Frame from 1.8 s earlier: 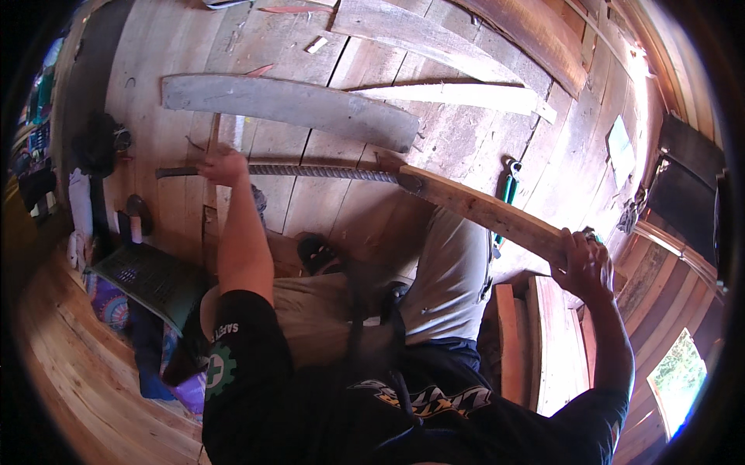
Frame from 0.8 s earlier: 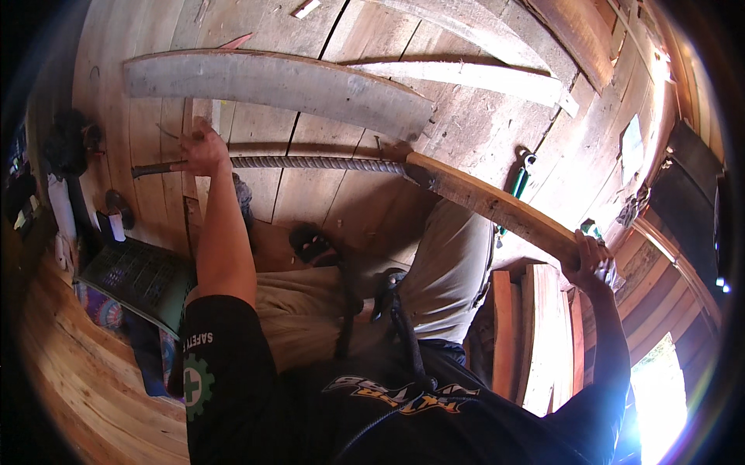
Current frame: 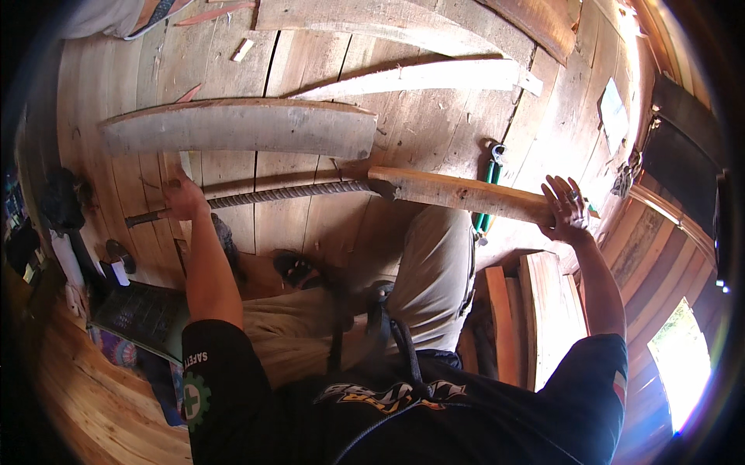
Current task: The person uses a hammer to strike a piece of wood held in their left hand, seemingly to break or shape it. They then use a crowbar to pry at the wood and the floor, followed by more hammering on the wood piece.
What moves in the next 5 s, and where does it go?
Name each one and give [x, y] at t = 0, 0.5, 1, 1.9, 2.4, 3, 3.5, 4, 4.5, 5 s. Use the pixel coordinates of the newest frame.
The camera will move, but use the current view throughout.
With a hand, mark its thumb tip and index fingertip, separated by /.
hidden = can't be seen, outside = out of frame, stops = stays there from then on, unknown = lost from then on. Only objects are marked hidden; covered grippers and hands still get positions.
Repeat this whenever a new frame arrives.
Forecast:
ribbed steel crowbar: [258, 196] [258, 197] [255, 202] [244, 204] [246, 203] [251, 195] [250, 195] [251, 197] [279, 180] [276, 183]
straight brown wooden plank: [471, 195] [464, 191] [451, 192] [445, 193] [447, 194] [455, 171] [493, 185] [523, 201] [556, 205] [550, 200]
hammer with wooden handle: [481, 241] [481, 241] [481, 241] [481, 241] [481, 241] [481, 241] [459, 241] [475, 259] [457, 340] [451, 268]
left hand: [178, 165]/[164, 183] [177, 164]/[162, 184] [176, 167]/[156, 185] [171, 172]/[151, 185] [172, 172]/[153, 183] [312, 192]/[300, 175] [331, 189]/[315, 182] [331, 188]/[321, 180] [352, 174]/[345, 164] [345, 177]/[337, 163]
right hand: [546, 218]/[545, 184] [538, 207]/[537, 175] [530, 201]/[529, 168] [520, 204]/[520, 169] [524, 205]/[522, 170] [529, 190]/[533, 161] [442, 252]/[442, 248] [462, 268]/[462, 271] [434, 356]/[449, 345] [450, 285]/[456, 271]

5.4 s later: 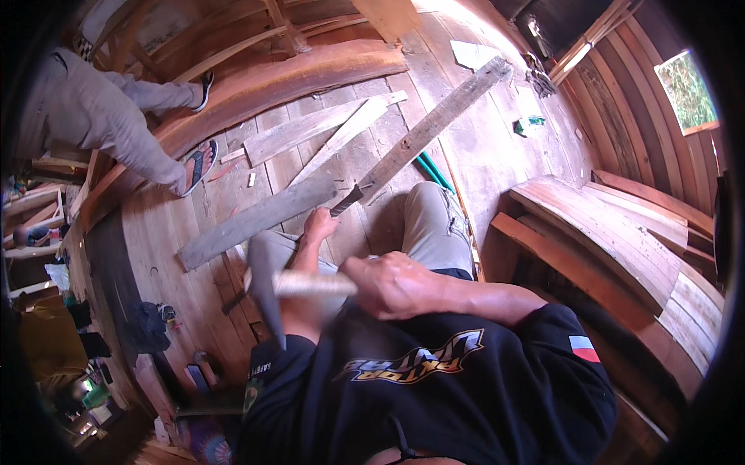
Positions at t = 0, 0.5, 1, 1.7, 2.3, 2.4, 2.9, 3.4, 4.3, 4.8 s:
ribbed steel crowbar: [299, 241] [298, 245] [304, 241] [298, 246] [299, 243] [296, 247] [226, 251] [153, 368] [197, 340] [232, 341]
straight brown wooden plank: [433, 126] [429, 135] [437, 127] [427, 152] stops
hammer with wooden handle: [291, 285] [407, 221] [394, 192] [456, 194] [472, 235] [469, 236] [487, 213] [483, 212] [489, 185] [485, 196]
left hand: [339, 221]/[331, 218] [336, 218]/[330, 218] [339, 217]/[335, 217] [336, 220]/[333, 218] [336, 218]/[329, 212] [334, 218]/[327, 212] [243, 193]/[236, 197] [97, 364]/[110, 367] [126, 337]/[145, 353] [128, 406]/[154, 409]
right hand: [368, 294]/[362, 277] [427, 247]/[431, 240] [413, 224]/[416, 212] [451, 221]/[454, 226] [475, 254]/[474, 256] [474, 253]/[474, 255] [495, 218]/[493, 222] [496, 218]/[493, 222] [490, 207]/[497, 195] [482, 224]/[487, 217]

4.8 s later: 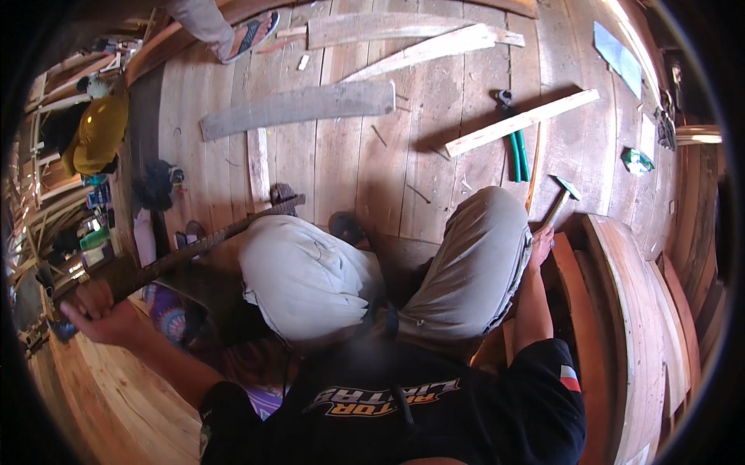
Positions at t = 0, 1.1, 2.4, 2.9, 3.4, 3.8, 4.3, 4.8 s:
ribbed steel crowbar: [186, 252] [196, 305] [212, 288] [198, 301] [189, 311] [178, 322] [188, 314] [206, 280]
hammer with wooden handle: [559, 203] [547, 215] stops
curved gray wooden board: [298, 106] [298, 106] [298, 106] [275, 110] [266, 112] [264, 118] [237, 143] [483, 60]
rusty nail: [419, 194] [424, 186] [382, 136] [385, 152] stops
left hand: [65, 305]/[85, 312] [117, 415]/[123, 400] [119, 427]/[126, 413] [124, 430]/[130, 417] [136, 445]/[132, 421] [142, 449]/[138, 421] [139, 440]/[136, 419] [104, 399]/[106, 381]
right hand: [539, 231]/[548, 226] [421, 187]/[427, 183] [388, 144]/[389, 130] [359, 115]/[354, 79] [356, 111]/[346, 75] [340, 123]/[341, 109] [391, 142]/[384, 89] [561, 208]/[583, 185]

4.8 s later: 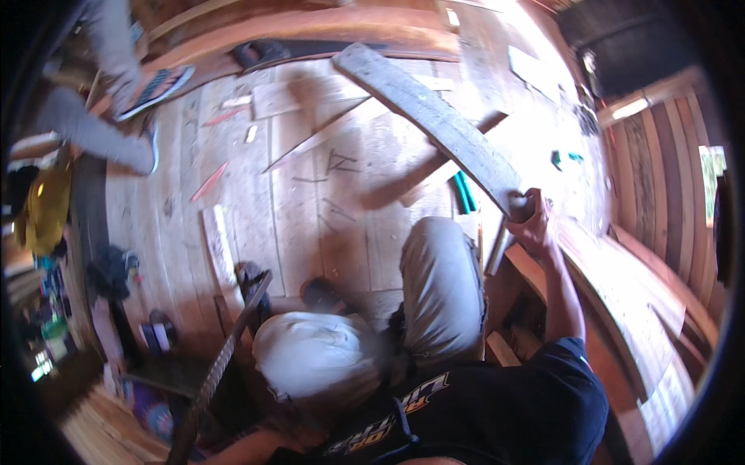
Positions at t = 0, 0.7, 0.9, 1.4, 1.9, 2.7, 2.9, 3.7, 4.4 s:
ribbed steel crowbar: [218, 370] [214, 379] [214, 377] [229, 371] [231, 361] [214, 386] [213, 399] [155, 424] [184, 400]
straight brown wooden plank: [442, 172] [442, 172] [442, 172] [469, 158] [533, 154] [518, 139] [517, 140] [437, 159] [437, 159]
curved gray wooden board: [440, 120] [560, 188] [558, 173] [564, 161] [564, 161] [564, 161] [564, 161] hidden hidden
short pale wooden beam: [225, 265] [225, 265] [225, 265] [225, 265] [225, 265] [225, 265] [225, 265] [225, 265] [229, 288]
right hand: [513, 223]/[527, 199] [517, 229]/[531, 240] [510, 197]/[527, 209] [434, 166]/[454, 174] [509, 167]/[526, 171] [494, 183]/[509, 166] [507, 163]/[517, 150] [256, 246]/[242, 243] [232, 258]/[228, 256]

